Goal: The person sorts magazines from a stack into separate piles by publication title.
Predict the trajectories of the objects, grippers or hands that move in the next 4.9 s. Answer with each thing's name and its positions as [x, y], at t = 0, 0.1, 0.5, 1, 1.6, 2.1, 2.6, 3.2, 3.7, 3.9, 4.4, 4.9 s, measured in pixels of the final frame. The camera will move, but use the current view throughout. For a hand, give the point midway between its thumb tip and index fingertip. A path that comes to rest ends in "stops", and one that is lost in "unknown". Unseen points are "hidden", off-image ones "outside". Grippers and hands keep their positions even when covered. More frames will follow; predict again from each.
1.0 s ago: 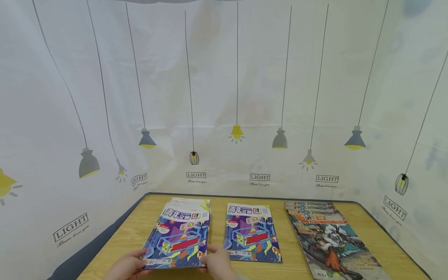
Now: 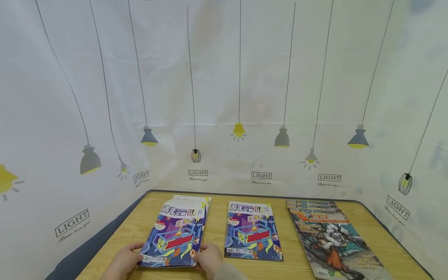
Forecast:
right hand: [198, 247] [200, 246] [216, 239] [248, 235] [273, 235] [274, 241] [273, 243] [273, 243] [274, 242] [274, 241] [276, 240] [277, 243]

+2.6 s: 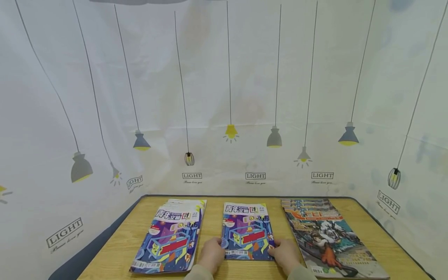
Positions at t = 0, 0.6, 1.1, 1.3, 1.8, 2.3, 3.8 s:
purple illustrated magazine: [247, 230] [247, 230] [247, 229] [247, 228] [248, 229] [249, 231] [216, 231]
left hand: [222, 241] [225, 239] [225, 238] [226, 239] [225, 239] [224, 240] [191, 240]
right hand: [269, 242] [269, 242] [270, 242] [270, 241] [272, 240] [272, 243] [243, 240]

